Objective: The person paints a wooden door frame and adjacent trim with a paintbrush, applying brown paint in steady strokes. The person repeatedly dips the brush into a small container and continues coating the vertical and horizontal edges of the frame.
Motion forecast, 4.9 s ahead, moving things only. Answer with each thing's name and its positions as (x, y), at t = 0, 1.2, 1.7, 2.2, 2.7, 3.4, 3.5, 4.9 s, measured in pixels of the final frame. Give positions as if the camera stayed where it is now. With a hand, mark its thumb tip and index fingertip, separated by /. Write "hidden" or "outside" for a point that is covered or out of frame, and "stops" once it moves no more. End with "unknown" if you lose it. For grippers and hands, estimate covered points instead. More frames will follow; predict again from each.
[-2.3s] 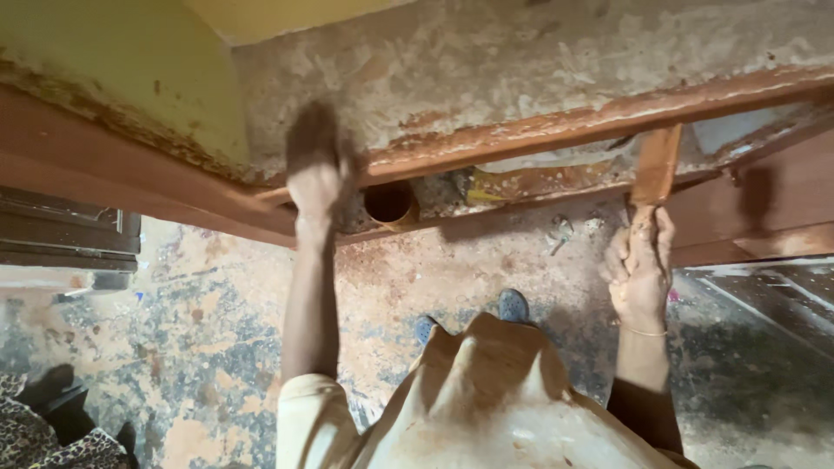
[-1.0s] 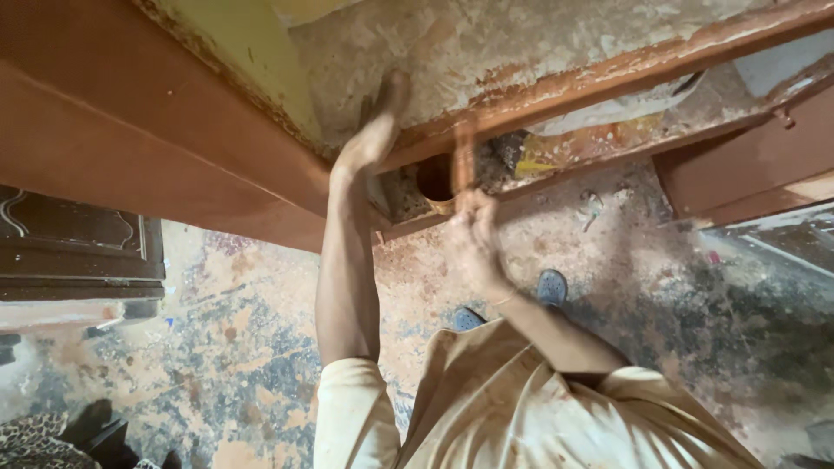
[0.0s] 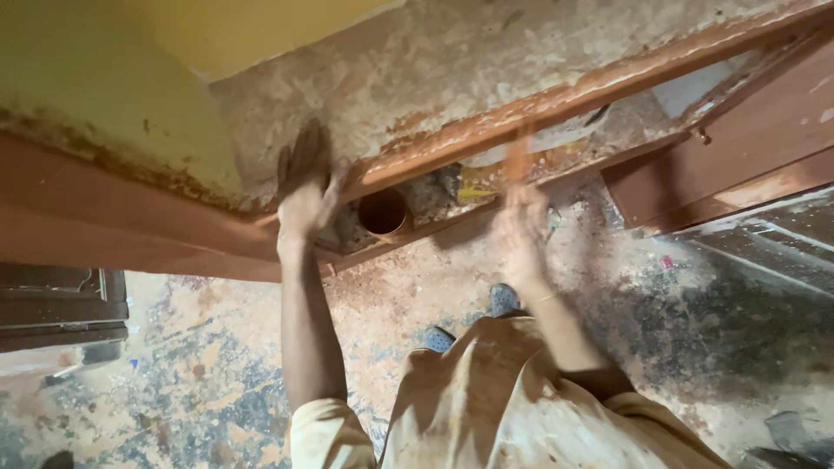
wide paintbrush with wooden handle: (517, 172) (424, 225) (641, 160) (430, 213) (464, 195) (571, 160) (532, 172) (521, 199)
left hand: (344, 164)/(322, 128) (340, 162)/(321, 130) (344, 164)/(324, 133) (349, 163)/(329, 131) (351, 162)/(331, 128) (337, 159)/(326, 127) (339, 158)/(327, 127) (305, 251)/(299, 209)
right hand: (513, 207)/(515, 196) (455, 259)/(449, 244) (633, 195)/(636, 183) (450, 257)/(445, 234) (464, 239)/(466, 222) (550, 211)/(556, 180) (518, 221)/(524, 198) (503, 238)/(517, 220)

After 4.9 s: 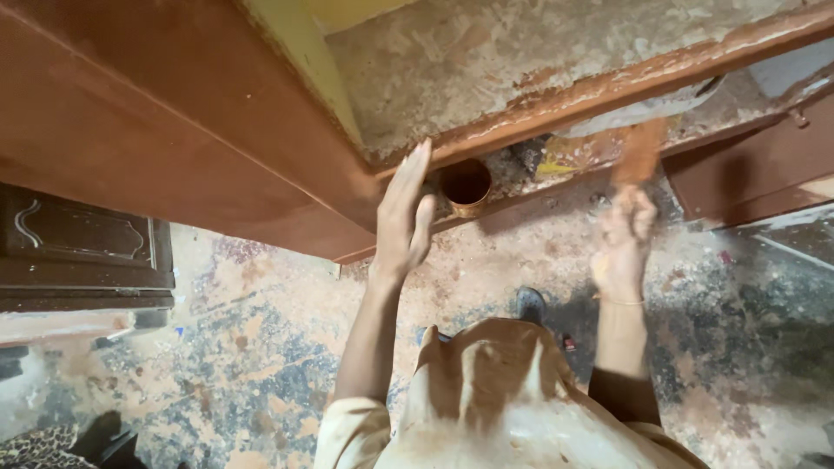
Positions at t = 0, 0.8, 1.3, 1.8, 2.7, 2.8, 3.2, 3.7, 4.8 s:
wide paintbrush with wooden handle: (636, 165) (475, 185) (380, 196) (370, 217) (309, 188) (311, 171) (394, 254) (398, 168) (457, 219)
left hand: (428, 199)/(424, 156) (286, 253)/(275, 220) (304, 242)/(303, 208) (300, 243)/(302, 210) (288, 248)/(292, 214) (289, 248)/(293, 214) (290, 250)/(295, 217) (297, 243)/(300, 208) (318, 232)/(318, 201)
right hand: (611, 207)/(628, 188) (484, 234)/(482, 211) (402, 259)/(396, 226) (391, 264)/(381, 223) (352, 263)/(339, 211) (353, 263)/(343, 208) (400, 289)/(400, 250) (417, 247)/(417, 201) (468, 270)/(464, 234)

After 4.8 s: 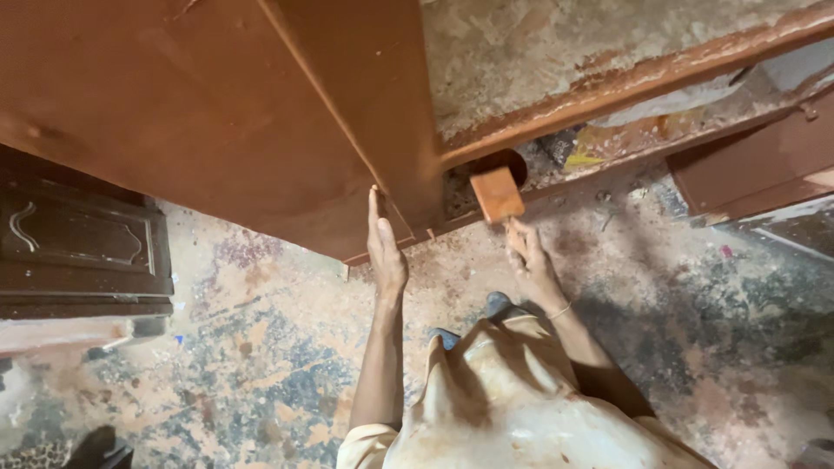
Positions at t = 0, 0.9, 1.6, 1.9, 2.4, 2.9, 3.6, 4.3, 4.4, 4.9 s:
wide paintbrush with wooden handle: (502, 206) (547, 199) (659, 124) (465, 213) (609, 163) (410, 224) (423, 221) (423, 145) (400, 151) (431, 226)
left hand: (380, 216)/(372, 188) (381, 218)/(364, 191) (362, 217)/(346, 190) (361, 216)/(342, 182) (365, 211)/(351, 177) (307, 237)/(295, 198) (338, 226)/(335, 189) (341, 221)/(339, 187) (338, 224)/(336, 188) (332, 227)/(330, 191)
right hand: (513, 257)/(509, 221) (566, 255)/(558, 215) (655, 168)/(659, 152) (500, 251)/(487, 236) (613, 208)/(607, 191) (423, 263)/(419, 243) (438, 258)/(433, 235) (452, 235)/(455, 188) (429, 233)/(423, 198) (445, 260)/(438, 239)

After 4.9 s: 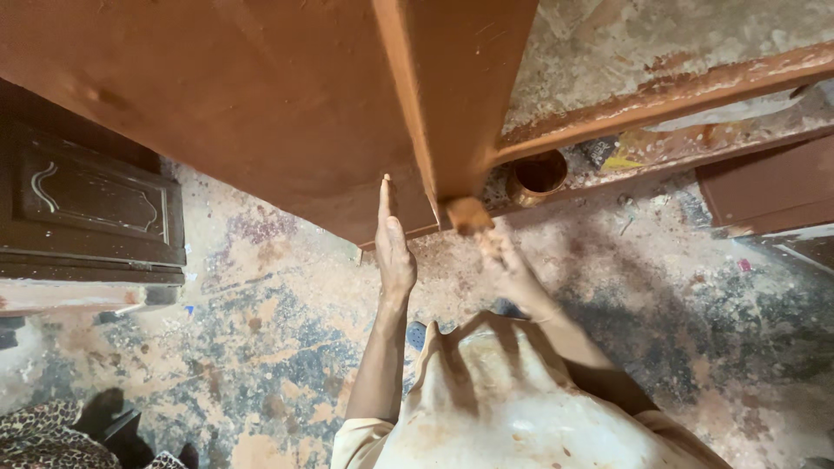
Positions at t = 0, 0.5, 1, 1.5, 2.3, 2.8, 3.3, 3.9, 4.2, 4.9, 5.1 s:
wide paintbrush with wooden handle: (473, 221) (557, 92) (485, 235) (584, 51) (468, 229) (528, 174) (468, 235) (549, 214) (542, 180) (521, 197) (549, 199)
left hand: (389, 218)/(383, 180) (396, 217)/(389, 179) (406, 212)/(400, 179) (411, 206)/(404, 173) (398, 218)/(393, 186) (408, 232)/(403, 203) (480, 278)/(473, 265) (547, 256)/(530, 214) (537, 228)/(521, 186) (545, 247)/(524, 214) (554, 246)/(543, 213)
right hand: (485, 258)/(479, 235) (568, 192)/(583, 143) (502, 273)/(492, 242) (626, 202)/(618, 99) (479, 266)/(472, 238) (511, 252)/(527, 218) (485, 291)/(478, 258) (610, 175)/(619, 124) (608, 161)/(625, 115) stops

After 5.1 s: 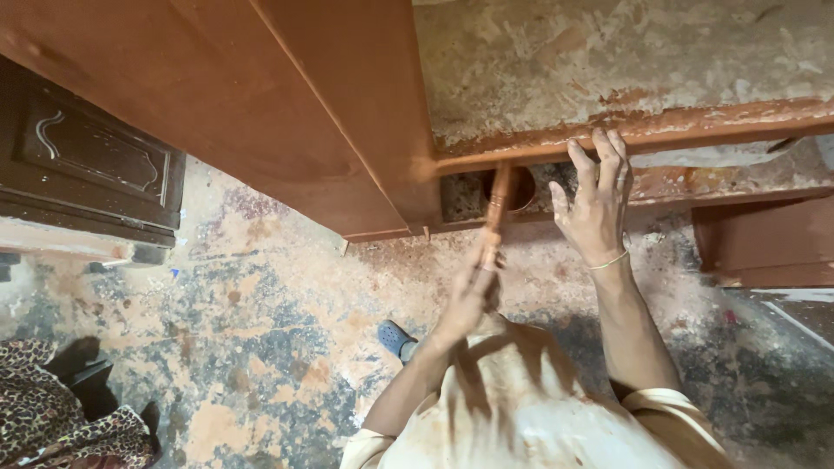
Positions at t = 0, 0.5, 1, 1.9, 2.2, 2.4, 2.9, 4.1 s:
wide paintbrush with wooden handle: (495, 215) (330, 233) (456, 217) (471, 221) (396, 236) (358, 246) (465, 236) (396, 250)
left hand: (491, 263)/(488, 229) (346, 260)/(339, 239) (456, 263)/(455, 234) (471, 260)/(473, 245) (399, 269)/(393, 246) (373, 264)/(376, 252) (468, 258)/(479, 259) (401, 263)/(402, 256)
right hand: (557, 185)/(573, 143) (547, 188)/(576, 137) (550, 189)/(574, 139) (545, 189)/(570, 140) (544, 187)/(570, 137) (538, 183)/(571, 137) (543, 187)/(570, 142) (536, 183)/(565, 142)

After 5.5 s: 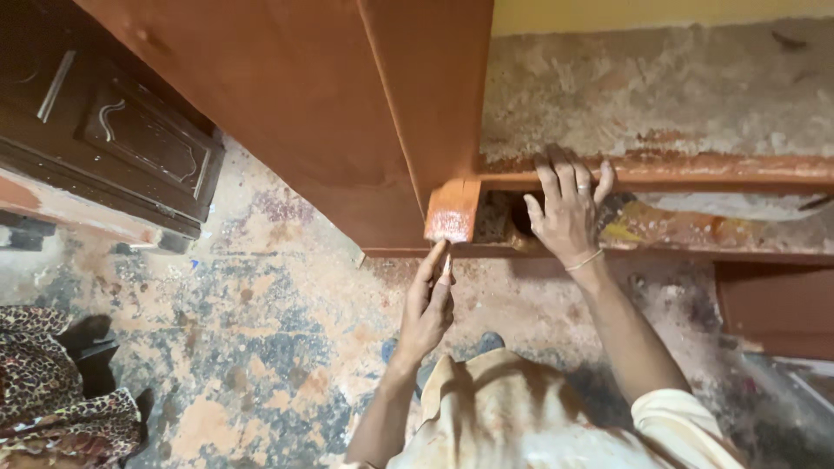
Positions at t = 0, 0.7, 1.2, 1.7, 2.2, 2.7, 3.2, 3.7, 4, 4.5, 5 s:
wide paintbrush with wooden handle: (450, 225) (465, 220) (450, 184) (418, 183) (422, 203) (454, 184) (445, 227) (466, 175) (470, 249) (483, 216) (380, 234)
left hand: (448, 279)/(443, 242) (469, 267)/(465, 234) (446, 250)/(438, 200) (425, 230)/(413, 193) (421, 256)/(411, 214) (456, 242)/(445, 199) (446, 267)/(439, 233) (466, 245)/(457, 197) (473, 290)/(465, 254) (469, 274)/(473, 237) (403, 280)/(380, 246)

